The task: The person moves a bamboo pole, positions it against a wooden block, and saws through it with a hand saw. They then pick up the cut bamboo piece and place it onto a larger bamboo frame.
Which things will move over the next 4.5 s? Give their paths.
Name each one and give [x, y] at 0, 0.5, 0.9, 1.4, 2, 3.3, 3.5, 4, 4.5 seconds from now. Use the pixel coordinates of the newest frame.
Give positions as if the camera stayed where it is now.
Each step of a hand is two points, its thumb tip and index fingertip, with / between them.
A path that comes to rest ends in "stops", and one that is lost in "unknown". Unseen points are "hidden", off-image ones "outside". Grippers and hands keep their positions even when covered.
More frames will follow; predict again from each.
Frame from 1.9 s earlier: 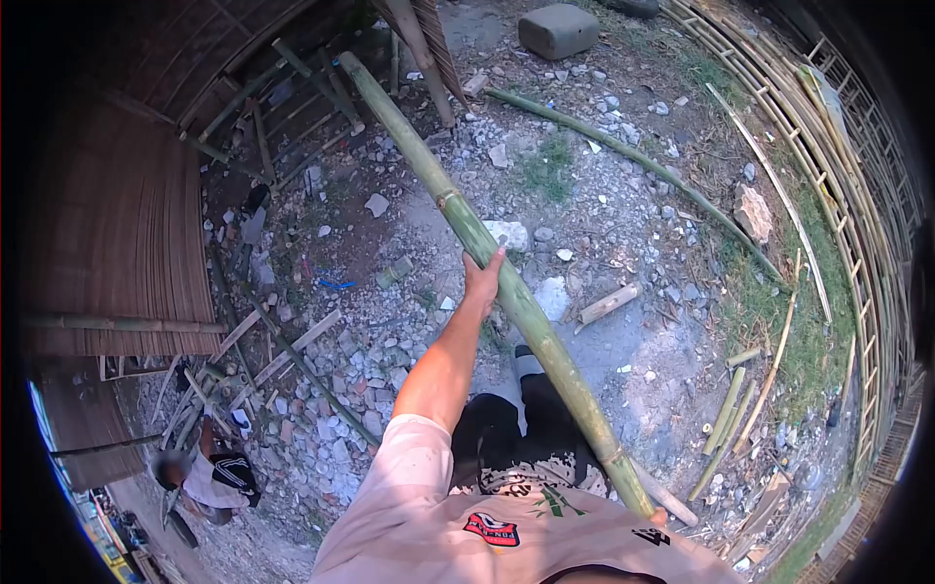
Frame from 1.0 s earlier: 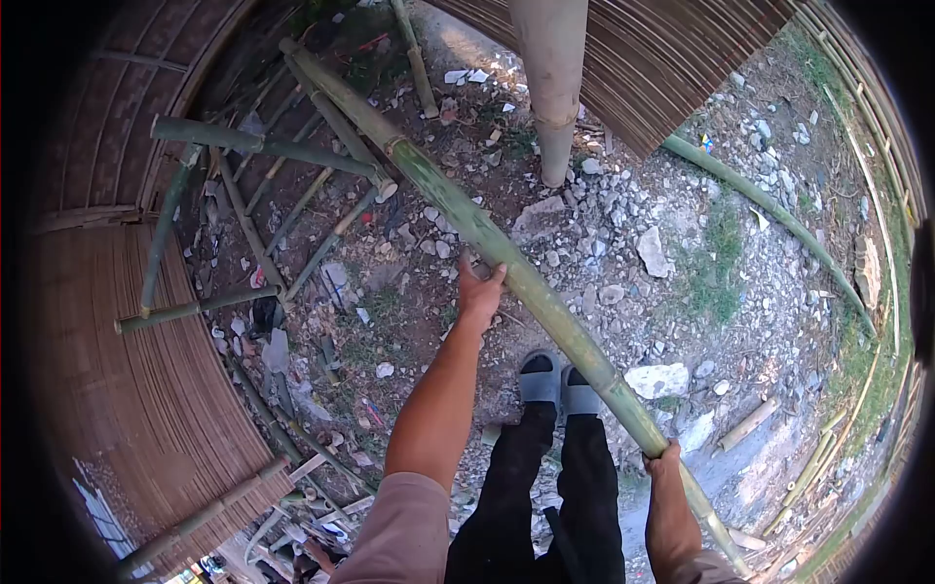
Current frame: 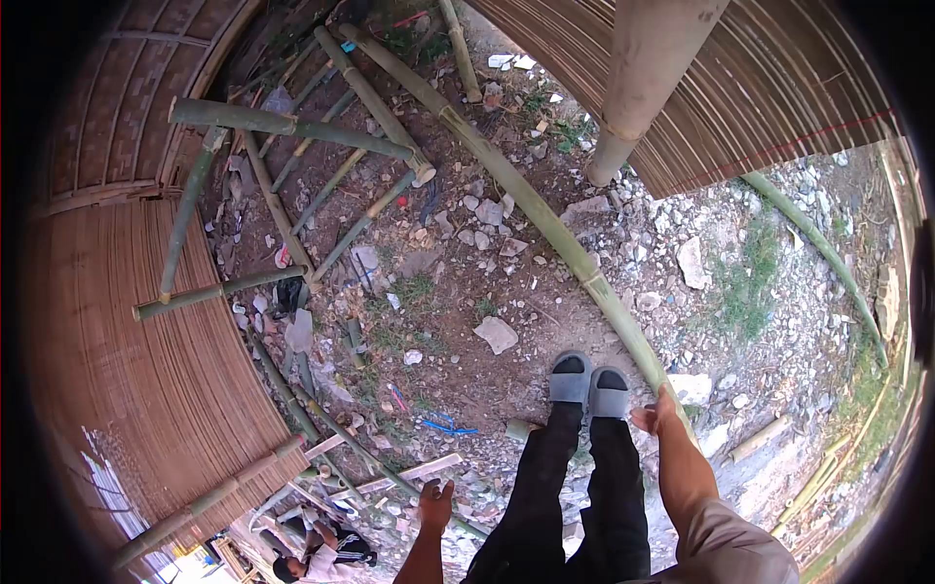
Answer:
long green bamboo pole: [544, 219] [456, 125] [456, 125] [456, 125] [456, 125] [456, 125] [456, 125] [456, 125] [462, 115]
left hand: [450, 483]/[439, 482] [395, 514]/[398, 514] [302, 451]/[315, 454] [228, 442]/[239, 446] [180, 375]/[187, 378] [151, 227]/[155, 220] [154, 159]/[154, 166] [219, 69]/[223, 65] [223, 69]/[227, 64]
right hand: [663, 383]/[644, 405] [702, 476]/[713, 503] [542, 373]/[598, 395] [267, 290]/[305, 309] [233, 309]/[252, 328] [199, 130]/[215, 148] [216, 87]/[236, 98] [298, 50]/[311, 65] [378, 36]/[384, 30]

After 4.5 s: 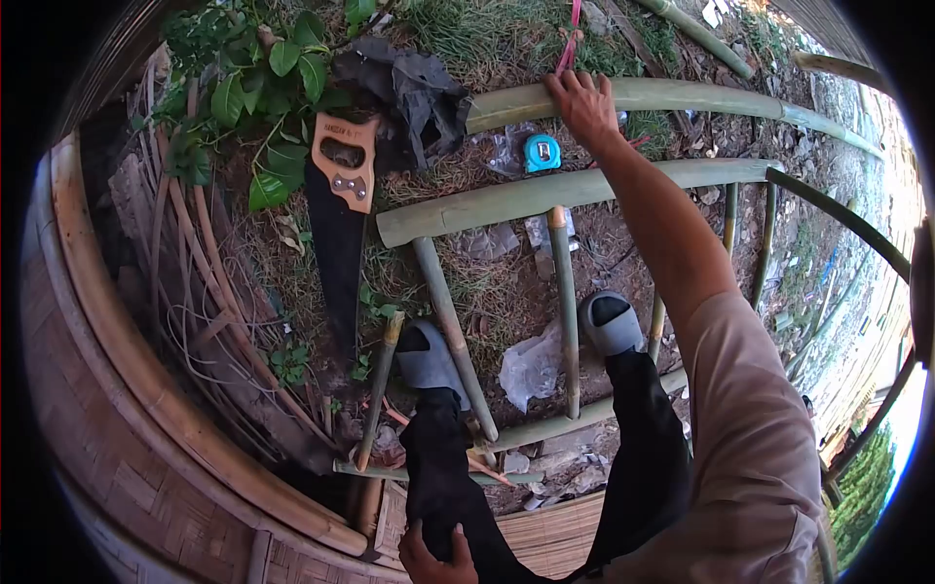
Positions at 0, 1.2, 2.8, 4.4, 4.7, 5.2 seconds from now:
long green bamboo pole: [709, 96] hidden [762, 533] [741, 409] [732, 413] [717, 381]

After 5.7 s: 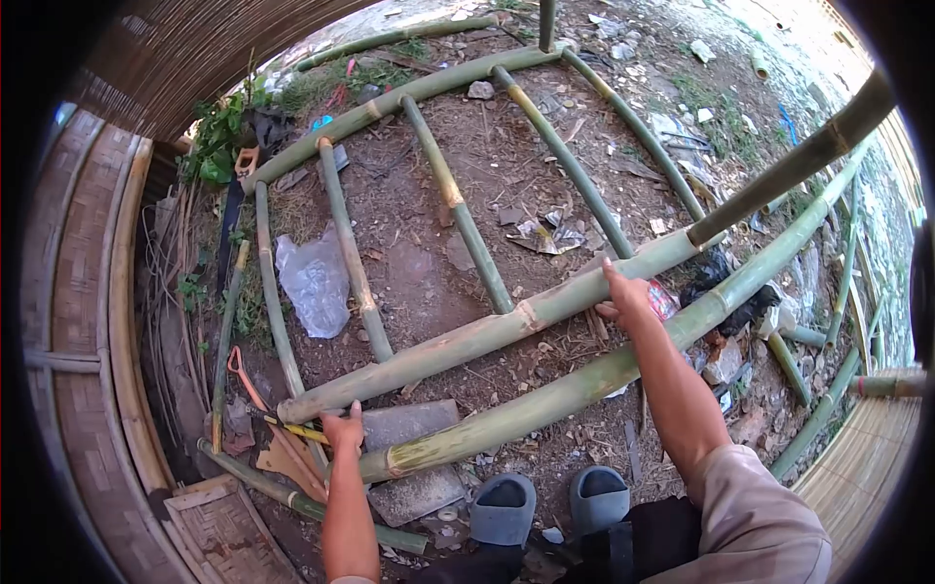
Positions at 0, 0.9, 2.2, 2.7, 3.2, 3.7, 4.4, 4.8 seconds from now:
long green bamboo pole: [694, 321] [694, 321] [639, 313] [656, 302] [677, 306] [679, 305] [680, 297] [677, 305]
ladder-like bamboo frame: [456, 201] [441, 178] [459, 262] stops
left hand: [351, 404]/[333, 412] [330, 346]/[323, 371] [368, 439]/[362, 434] [361, 431]/[366, 432] [439, 457]/[407, 418] [435, 453]/[408, 421] unknown
right hand: [604, 258]/[629, 284] [581, 227]/[595, 238] [634, 348]/[625, 317] [634, 346]/[628, 318] [641, 347]/[629, 326] stops

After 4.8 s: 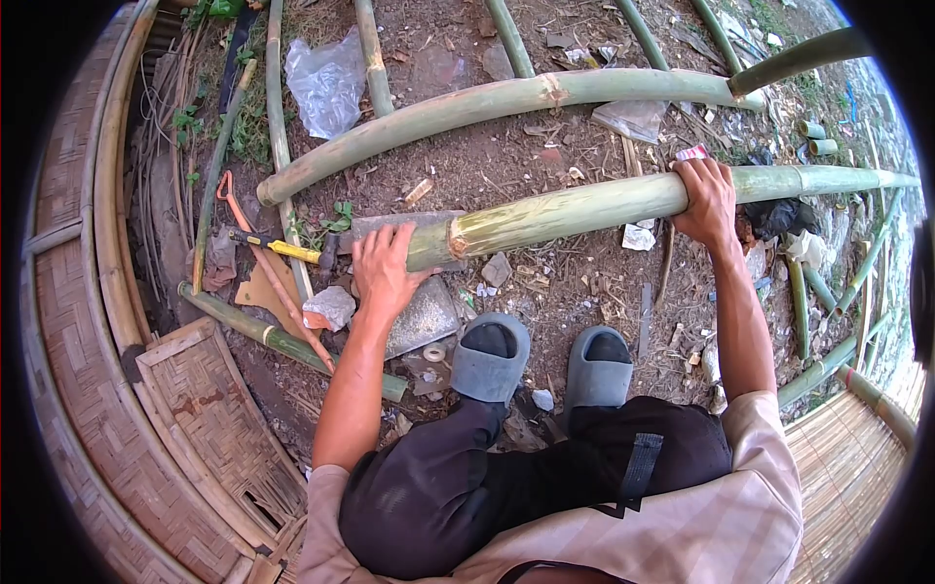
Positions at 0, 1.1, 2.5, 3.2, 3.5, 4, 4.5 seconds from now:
long green bamboo pole: [716, 187] [716, 188] [716, 188] [717, 187] [717, 187] [720, 187] [733, 168]

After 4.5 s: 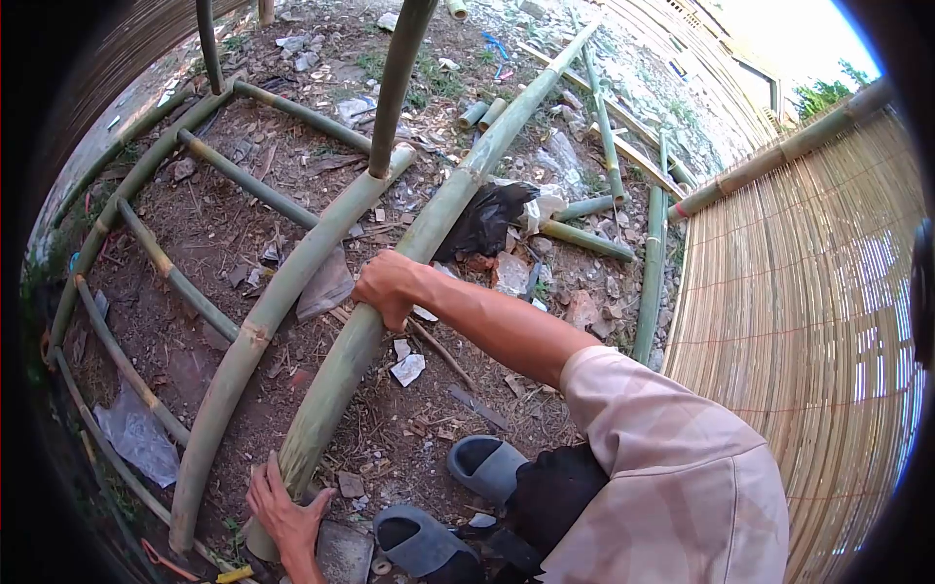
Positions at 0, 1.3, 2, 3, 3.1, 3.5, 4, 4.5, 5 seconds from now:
long green bamboo pole: [424, 237] [379, 288] [337, 345] [333, 363] [347, 349] [349, 348] [335, 361] [335, 362] [323, 360]
right hand: [401, 318]/[377, 303] [382, 324]/[360, 309] [384, 320]/[351, 313] [382, 322]/[351, 314] [381, 322]/[351, 315] [381, 322]/[352, 314] [381, 323]/[351, 314] [382, 323]/[352, 314] [382, 401]/[319, 347]

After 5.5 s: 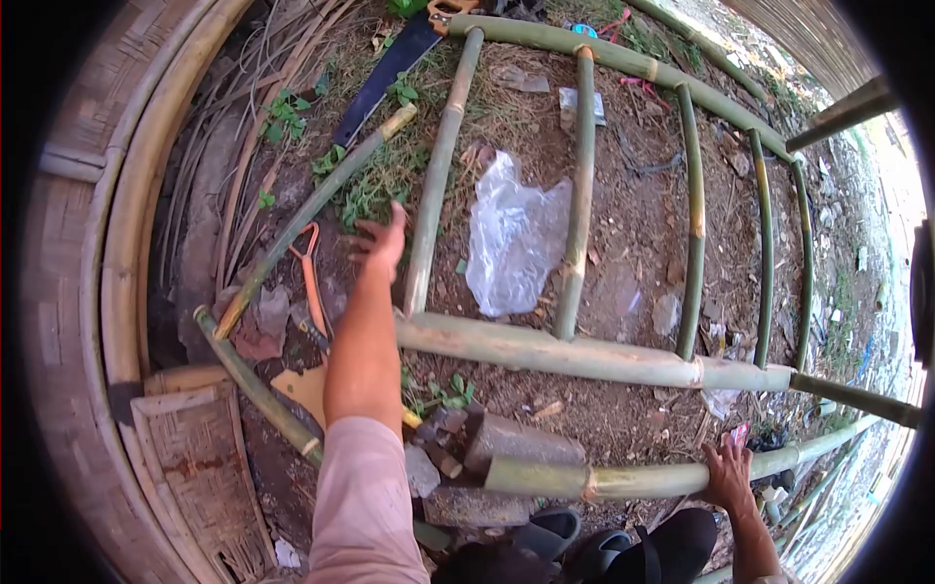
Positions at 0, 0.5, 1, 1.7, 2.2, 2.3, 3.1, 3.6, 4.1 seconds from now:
long green bamboo pole: [723, 473] [630, 382] [630, 382] [630, 382] [630, 382] [630, 382] [668, 494] [671, 498] [700, 522]
blue hand saw with wooden handle: [394, 66] [394, 66] [362, 106] [289, 66] [745, 524] [713, 570] [629, 530] [617, 523] [575, 535]
left hand: [405, 205]/[358, 224] [429, 230]/[369, 239] [435, 235]/[374, 247] [419, 243]/[363, 235] [402, 206]/[363, 212] [395, 206]/[384, 215] [511, 484]/[535, 451] [513, 480]/[537, 453] [476, 473]/[499, 449]
right hand: [688, 503]/[707, 448] [413, 51]/[430, 65] [416, 81]/[413, 73] [375, 27]/[397, 22] [735, 547]/[755, 523] [715, 581]/[731, 564] [623, 537]/[630, 533] [610, 530]/[614, 528] [581, 554]/[581, 560]

